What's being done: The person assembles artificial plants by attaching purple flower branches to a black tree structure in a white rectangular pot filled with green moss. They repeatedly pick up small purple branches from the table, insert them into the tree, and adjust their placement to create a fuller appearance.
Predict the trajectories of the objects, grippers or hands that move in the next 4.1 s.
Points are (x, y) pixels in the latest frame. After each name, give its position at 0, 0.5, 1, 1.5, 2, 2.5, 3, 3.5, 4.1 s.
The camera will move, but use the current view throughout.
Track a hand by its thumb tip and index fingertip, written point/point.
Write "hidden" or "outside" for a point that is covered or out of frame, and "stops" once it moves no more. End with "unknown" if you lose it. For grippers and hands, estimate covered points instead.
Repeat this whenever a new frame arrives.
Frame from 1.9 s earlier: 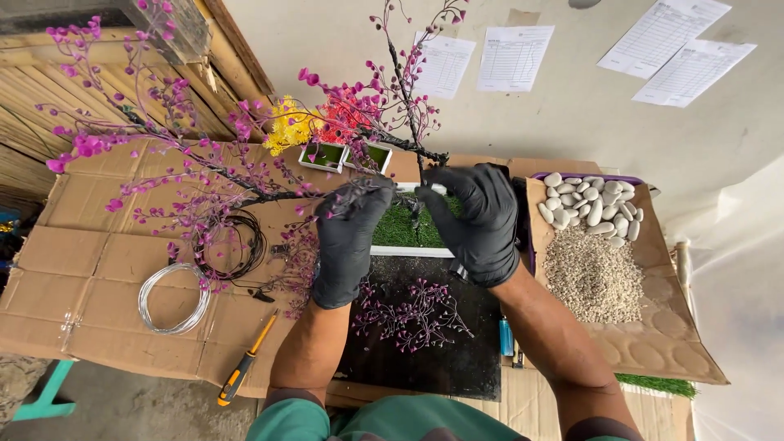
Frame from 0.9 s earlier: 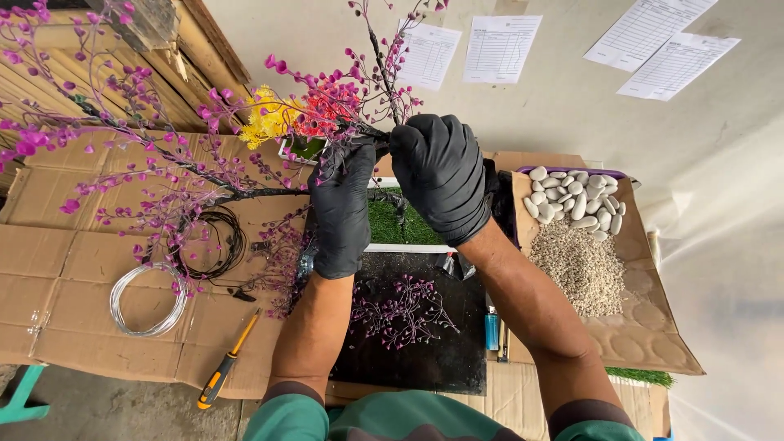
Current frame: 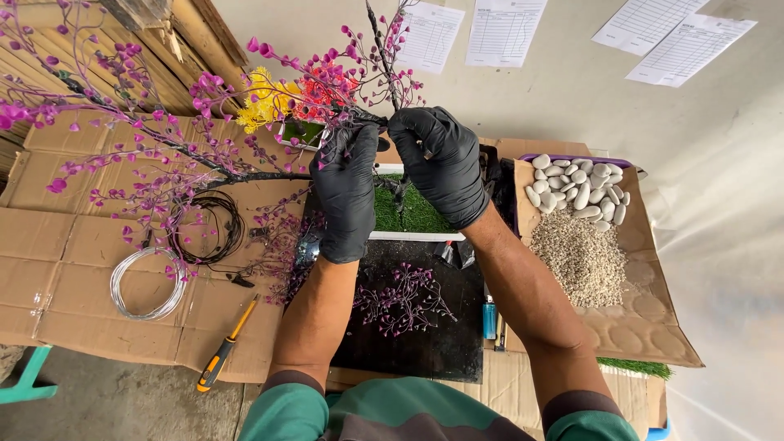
purple flower sprig with long thin stem: (337, 140) (336, 144) (339, 143) (339, 144) (337, 143) (336, 144) (336, 148) (335, 154) (329, 154)
right hand: (393, 135)/(401, 109) (402, 131)/(395, 128) (391, 144)/(395, 121) (400, 124)/(395, 115) (398, 128)/(407, 102) (403, 127)/(409, 109) (394, 129)/(404, 117) (404, 131)/(407, 130) (400, 142)/(406, 119)

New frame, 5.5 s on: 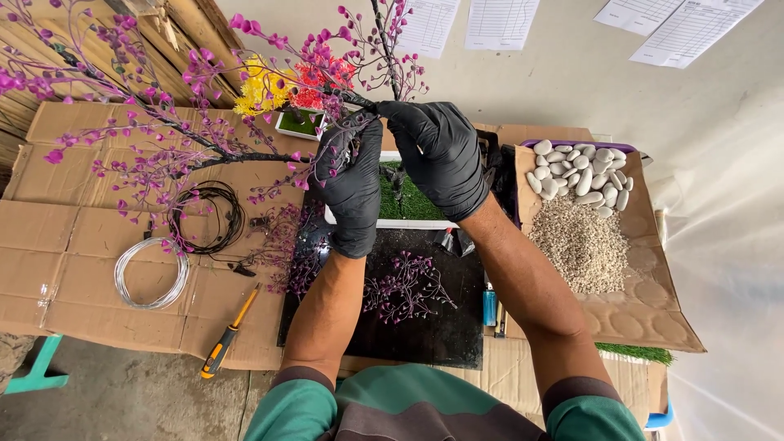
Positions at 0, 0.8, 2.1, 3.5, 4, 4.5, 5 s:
purple flower sprig with long thin stem: (327, 147) (268, 196) stops
branched dark purple flower sprig: (419, 279) (419, 279) (419, 279) (419, 279) (419, 279) (411, 279) (405, 294)
left hand: (376, 130)/(367, 121) (375, 147)/(358, 129) (338, 319)/(338, 306) (348, 321)/(343, 304) (337, 312)/(332, 299) (349, 299)/(345, 295) (361, 303)/(353, 300)
right hand: (397, 126)/(398, 95) (388, 121)/(389, 94) (404, 300)/(413, 279) (398, 312)/(396, 293) (421, 284)/(417, 276) (428, 276)/(427, 270) (429, 303)/(433, 301)

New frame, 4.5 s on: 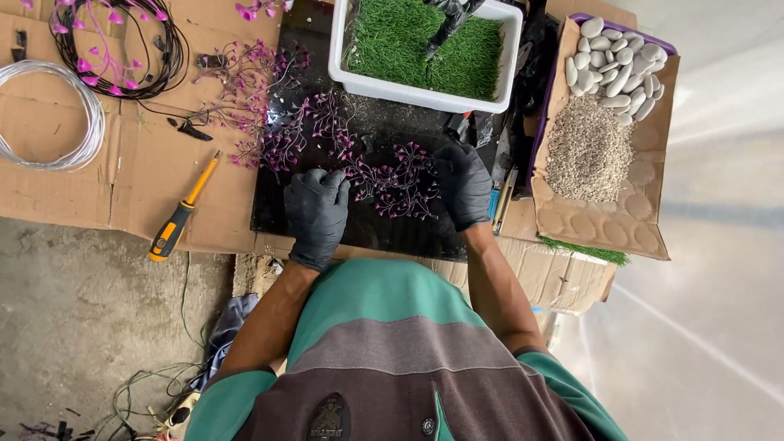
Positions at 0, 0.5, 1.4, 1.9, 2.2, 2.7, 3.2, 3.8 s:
small purple flower sprig: (365, 180) (381, 184) (359, 178) (361, 174) (344, 185) (311, 182) (329, 183) (372, 199)
branched dark purple flower sprig: (412, 165) (420, 183) (408, 151) (398, 138) stops
left hand: (345, 181)/(342, 176) (365, 188)/(357, 183) (379, 197)/(379, 195) (396, 196)/(391, 181) (399, 190)/(393, 177) (353, 175)/(358, 168) (382, 186)/(374, 173) (405, 199)/(398, 192)
right hand: (436, 164)/(437, 157) (446, 196)/(450, 193) (438, 179)/(442, 180) (417, 192)/(421, 189) (392, 194)/(398, 188) (422, 159)/(426, 155) (405, 193)/(404, 185) (405, 199)/(409, 194)

